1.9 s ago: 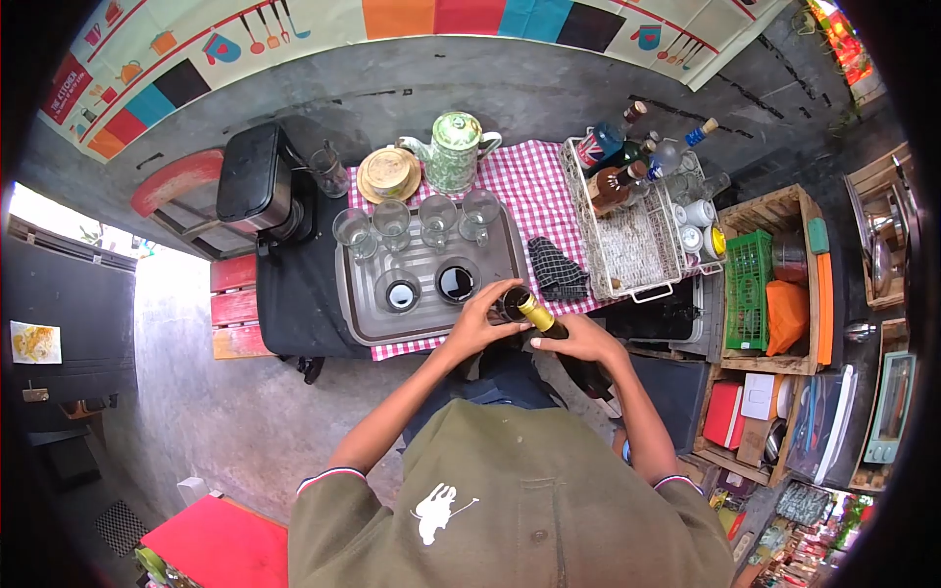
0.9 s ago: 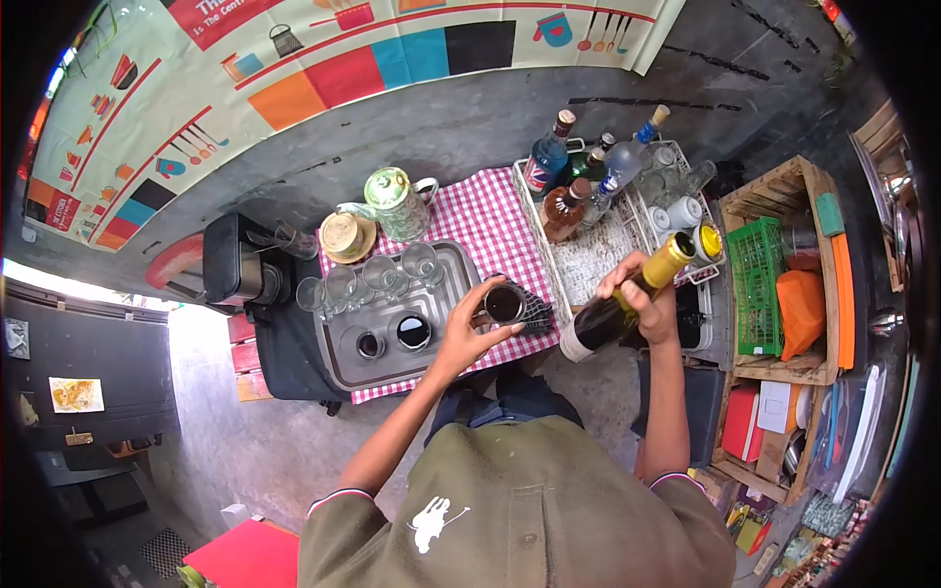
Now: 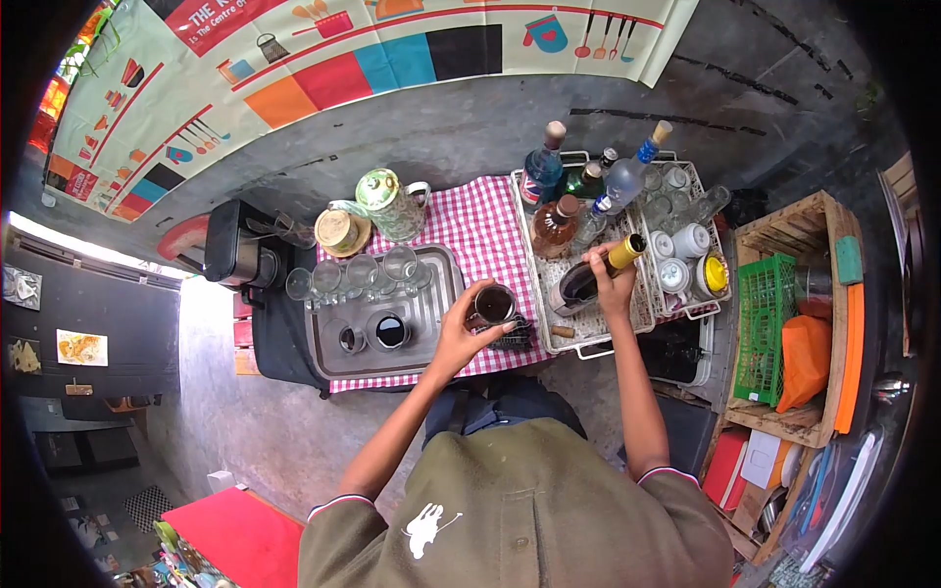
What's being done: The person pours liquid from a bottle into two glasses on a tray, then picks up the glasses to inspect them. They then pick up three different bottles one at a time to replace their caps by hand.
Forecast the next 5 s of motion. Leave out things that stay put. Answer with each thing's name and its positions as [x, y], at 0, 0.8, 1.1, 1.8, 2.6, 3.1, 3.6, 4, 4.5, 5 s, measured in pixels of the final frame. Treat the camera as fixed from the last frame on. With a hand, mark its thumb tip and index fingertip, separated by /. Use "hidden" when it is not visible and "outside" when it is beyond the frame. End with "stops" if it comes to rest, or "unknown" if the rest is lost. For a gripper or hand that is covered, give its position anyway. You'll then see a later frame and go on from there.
small clear tumbler glass: [491, 306] [499, 312] [497, 315] [485, 328] [400, 361] [339, 369] [328, 360] [336, 347] [341, 345] [348, 346]
left hand: [507, 327]/[490, 282] [513, 332]/[497, 289] [513, 336]/[495, 292] [503, 348]/[485, 303] [411, 382]/[392, 339] [346, 389]/[336, 349] [322, 388]/[312, 339] [334, 369]/[309, 323] [351, 362]/[328, 315] [350, 360]/[329, 319]
right hand: [590, 254]/[597, 252] [571, 275]/[581, 267] [568, 282]/[586, 258] [520, 349]/[530, 319] [405, 381]/[404, 340] [345, 386]/[341, 351] [325, 375]/[331, 342] [331, 363]/[339, 331] [334, 359]/[344, 328] [342, 360]/[349, 328]

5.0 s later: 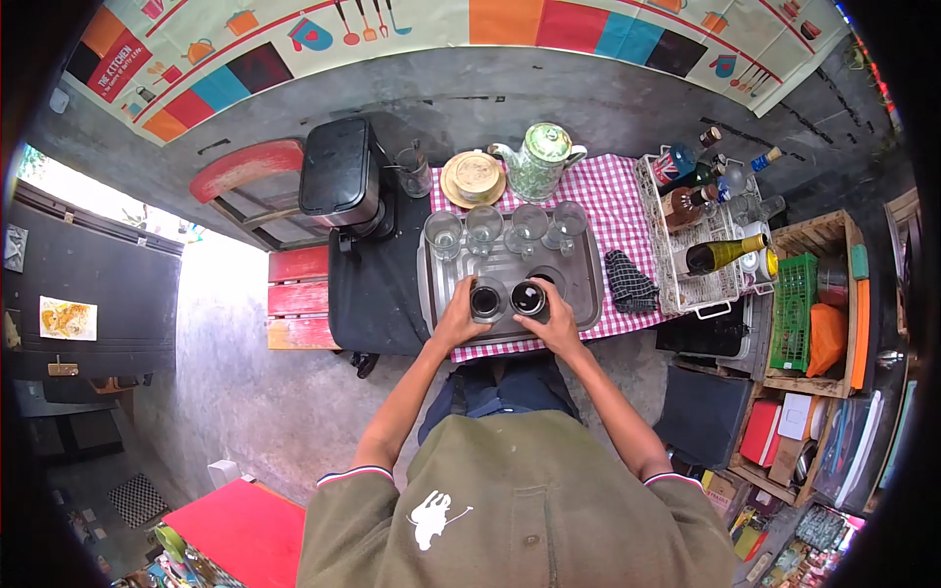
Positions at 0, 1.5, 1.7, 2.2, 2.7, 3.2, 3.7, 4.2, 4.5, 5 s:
small clear tumbler glass: [529, 300] [498, 314] stops
clear wine glass with dark drink: [485, 300] [476, 317] stops
left hand: [492, 322]/[474, 274] [490, 341]/[450, 283] [493, 345]/[454, 284] stops
right hand: [517, 317]/[534, 279] [491, 337]/[498, 292] [492, 338]/[497, 294] [493, 338]/[492, 296] stops

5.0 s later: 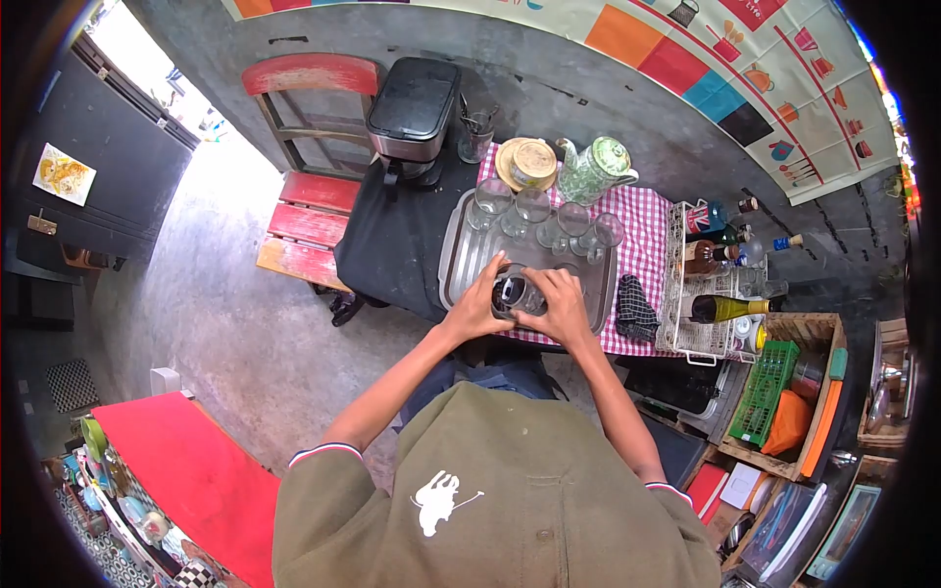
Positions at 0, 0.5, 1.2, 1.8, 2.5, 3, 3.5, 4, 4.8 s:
right hand: [518, 315]/[527, 273] [520, 315]/[528, 272] [520, 315]/[529, 272] [519, 317]/[527, 274] [520, 319]/[528, 275] [521, 320]/[533, 277] [518, 321]/[532, 278] [515, 321]/[531, 286] [516, 308]/[539, 294]

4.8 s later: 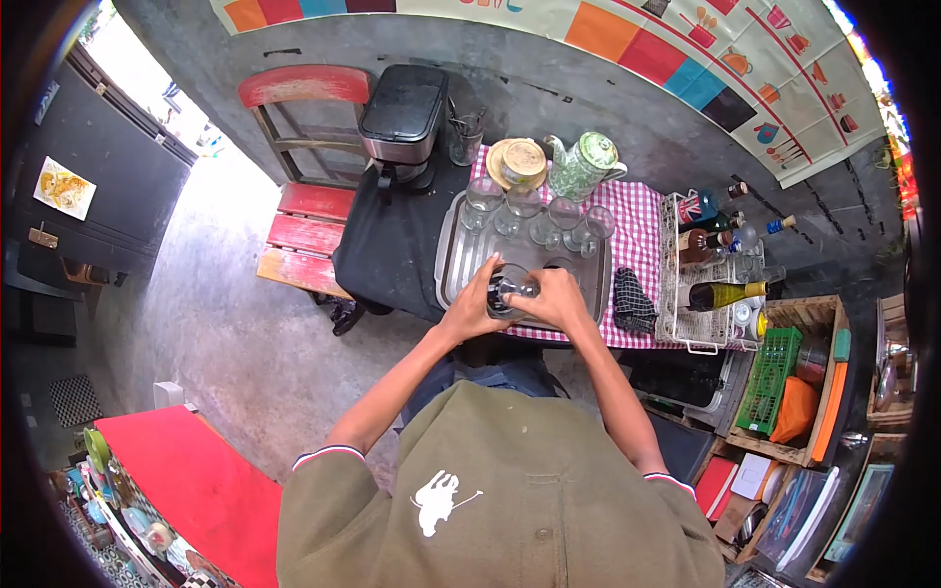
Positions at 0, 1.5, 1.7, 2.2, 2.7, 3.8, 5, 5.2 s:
small clear tumbler glass: [519, 287] [551, 279] [554, 281] [557, 294] [549, 307] [584, 302] [686, 292] [690, 292]
clear wine glass with dark drink: [498, 294] [504, 277] stops
left hand: [511, 319]/[494, 253] [512, 301]/[496, 237] [508, 297]/[496, 236] [507, 293]/[499, 235] [508, 296]/[499, 241] [577, 321]/[585, 286] [690, 311]/[685, 277] [695, 309]/[689, 276]
right hand: [509, 299]/[533, 286] [537, 293]/[553, 262] [541, 296]/[559, 267] [542, 304]/[562, 281] [534, 317]/[554, 293] [570, 323]/[598, 292] [713, 317]/[728, 308] [718, 300]/[740, 283]

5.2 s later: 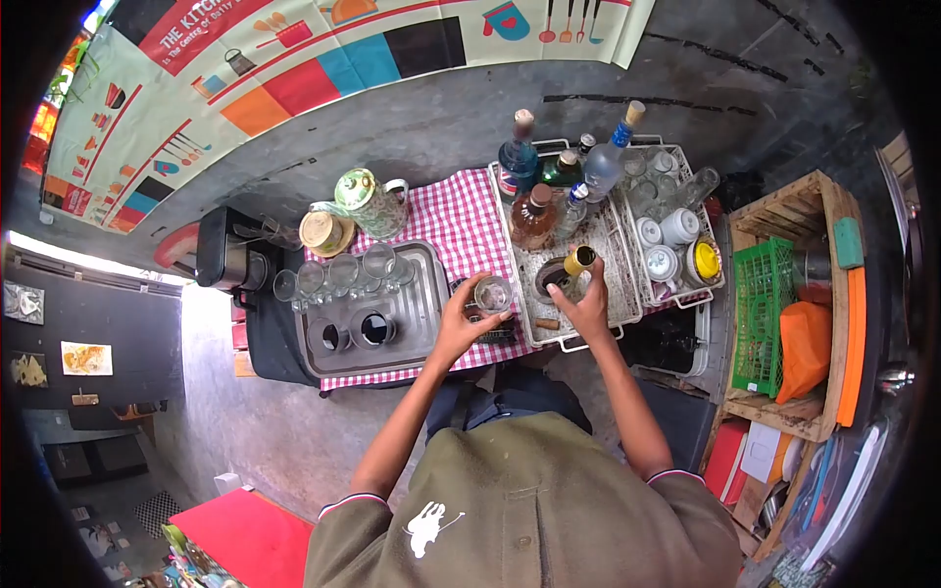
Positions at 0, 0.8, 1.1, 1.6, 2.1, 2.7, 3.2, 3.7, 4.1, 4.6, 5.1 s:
wine bottle with gold foil neck: [563, 273] [573, 263] [576, 274] [554, 316] [548, 329] [547, 333] [547, 339] stops
small clear tumbler glass: [491, 297] [493, 297] [495, 295] [488, 304] [489, 315] [489, 324] [493, 330] stops
left hand: [504, 317]/[487, 276] [510, 316]/[489, 277] [512, 316]/[489, 273] [507, 324]/[485, 279] [505, 335]/[485, 292] [509, 343]/[489, 301] [510, 348]/[495, 307] stops
right hand: [551, 287]/[582, 248] [555, 252]/[564, 242] [548, 273]/[557, 248] [533, 334]/[539, 311] [533, 351]/[539, 329] [533, 357]/[542, 335] [534, 362]/[533, 334] [538, 364]/[529, 330] [537, 364]/[532, 333] stops

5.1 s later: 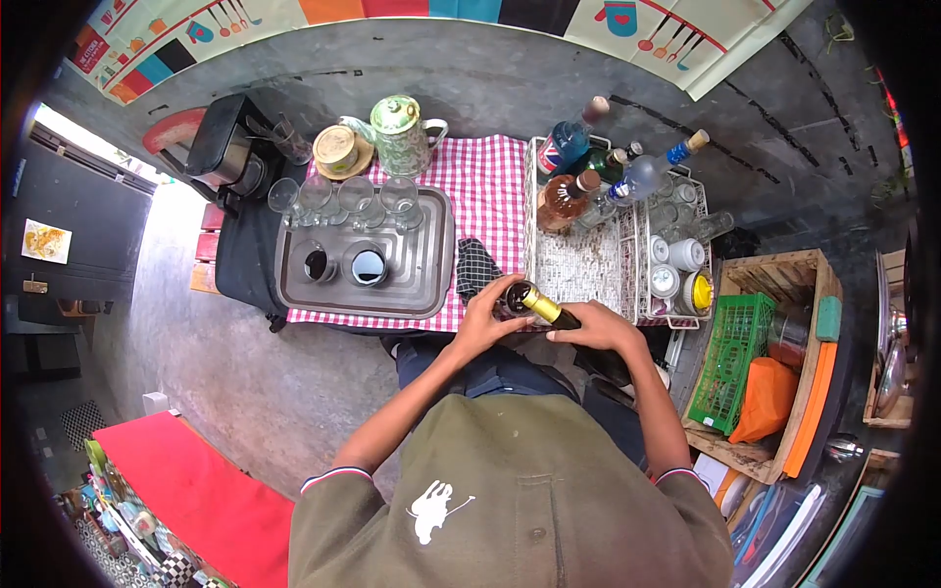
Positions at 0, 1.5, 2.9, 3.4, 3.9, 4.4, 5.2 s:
wine bottle with gold foil neck: [566, 320] [607, 291] [583, 260] stops
small clear tumbler glass: [515, 300] [515, 275] [517, 274] [506, 276] [501, 288] [433, 290] [322, 270]
left hand: [528, 321]/[520, 275] [533, 297]/[516, 252] [532, 297]/[518, 252] [522, 298]/[508, 253] [516, 312]/[503, 265] [450, 313]/[430, 265] [306, 314]/[292, 246]
right hand: [550, 341]/[549, 315] [609, 268]/[607, 264] [577, 248]/[585, 242] [582, 265]/[611, 244] [523, 324]/[547, 286] [428, 319]/[447, 266] [310, 294]/[327, 249]

